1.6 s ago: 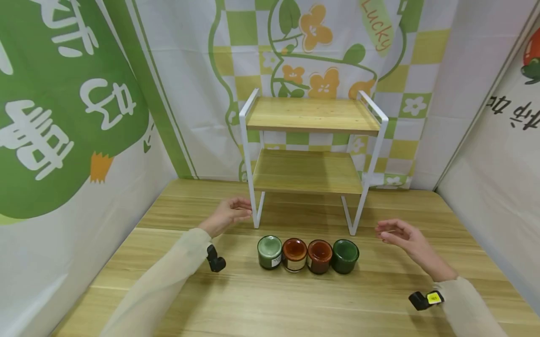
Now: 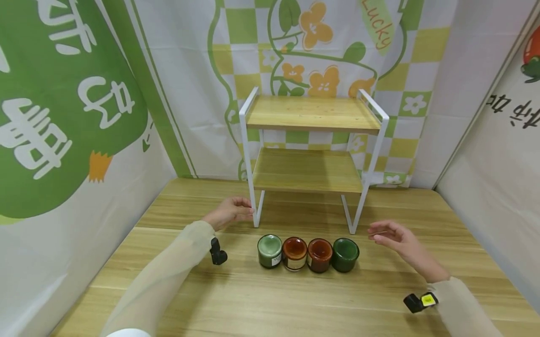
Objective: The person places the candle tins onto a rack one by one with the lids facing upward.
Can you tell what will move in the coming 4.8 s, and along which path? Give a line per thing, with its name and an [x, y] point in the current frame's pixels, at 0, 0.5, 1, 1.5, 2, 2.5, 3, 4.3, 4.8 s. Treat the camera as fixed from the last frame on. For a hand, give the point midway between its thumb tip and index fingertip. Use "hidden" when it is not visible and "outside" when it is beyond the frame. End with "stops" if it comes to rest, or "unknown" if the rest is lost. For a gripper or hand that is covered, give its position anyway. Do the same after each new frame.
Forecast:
dark green candle jar with black lid: [345, 255] [345, 255] [345, 255] [345, 255] [345, 255] [344, 255] [345, 254] [337, 216] [333, 210]
right hand: [363, 230] [348, 237] [340, 246] [337, 248] [336, 250] [335, 250] [335, 251] [329, 209] [325, 203]

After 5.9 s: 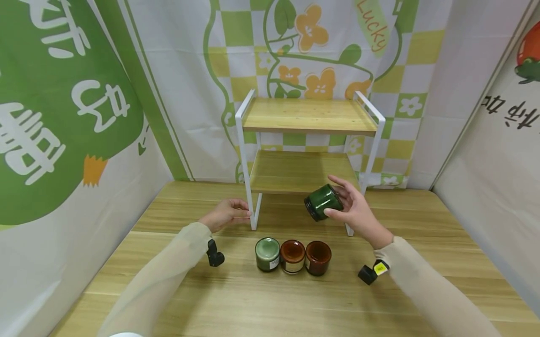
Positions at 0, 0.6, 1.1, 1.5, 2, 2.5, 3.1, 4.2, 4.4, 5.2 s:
dark green candle jar with black lid: [323, 202] [321, 200] [322, 200] [322, 200] [322, 198] [320, 198] [320, 198] [320, 197] [319, 193] [316, 125]
right hand: [318, 193] [316, 189] [316, 188] [315, 187] [316, 186] [315, 185] [314, 185] [313, 192] [313, 187] [309, 120]

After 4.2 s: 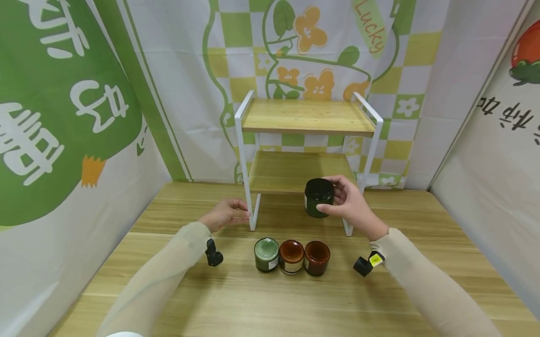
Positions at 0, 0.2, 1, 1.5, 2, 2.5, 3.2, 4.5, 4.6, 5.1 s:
dark green candle jar with black lid: [319, 198] [318, 193] [315, 126] [299, 90] [281, 78] [273, 79] [265, 96] [258, 106] stops
right hand: [312, 193] [312, 187] [308, 121] [291, 86] [275, 74] [265, 75] [257, 93] [250, 104] stops

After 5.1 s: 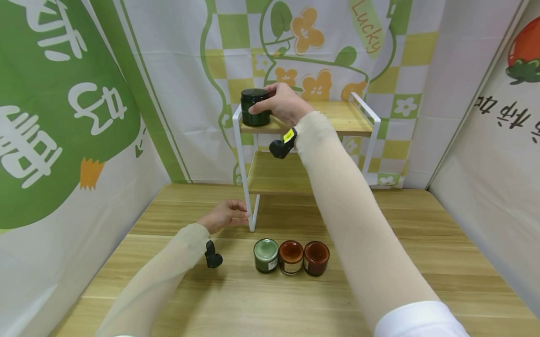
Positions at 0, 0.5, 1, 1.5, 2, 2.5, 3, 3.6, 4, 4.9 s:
right hand: [247, 105] [254, 87] [274, 62] [296, 99] [306, 174] [314, 221] [314, 239] [309, 250] [306, 252] [305, 255]

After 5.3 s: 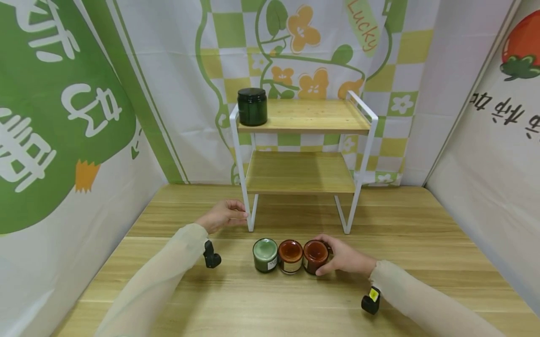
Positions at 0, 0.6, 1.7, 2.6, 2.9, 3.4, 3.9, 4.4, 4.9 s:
reddish-brown candle jar with black lid: [316, 257] [316, 257] [320, 233] [320, 207] stops
right hand: [304, 256] [304, 256] [309, 229] [311, 202] stops

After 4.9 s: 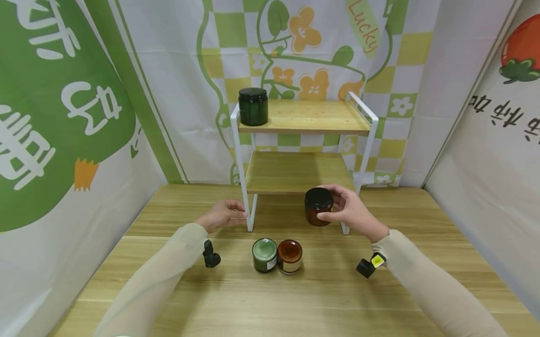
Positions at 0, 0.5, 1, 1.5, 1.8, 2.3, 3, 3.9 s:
reddish-brown candle jar with black lid: [319, 207] [320, 204] [319, 201] [319, 188] [320, 176] [321, 146] [315, 109] [295, 82]
right hand: [309, 201] [310, 199] [311, 195] [311, 182] [311, 170] [311, 141] [306, 102] [285, 75]

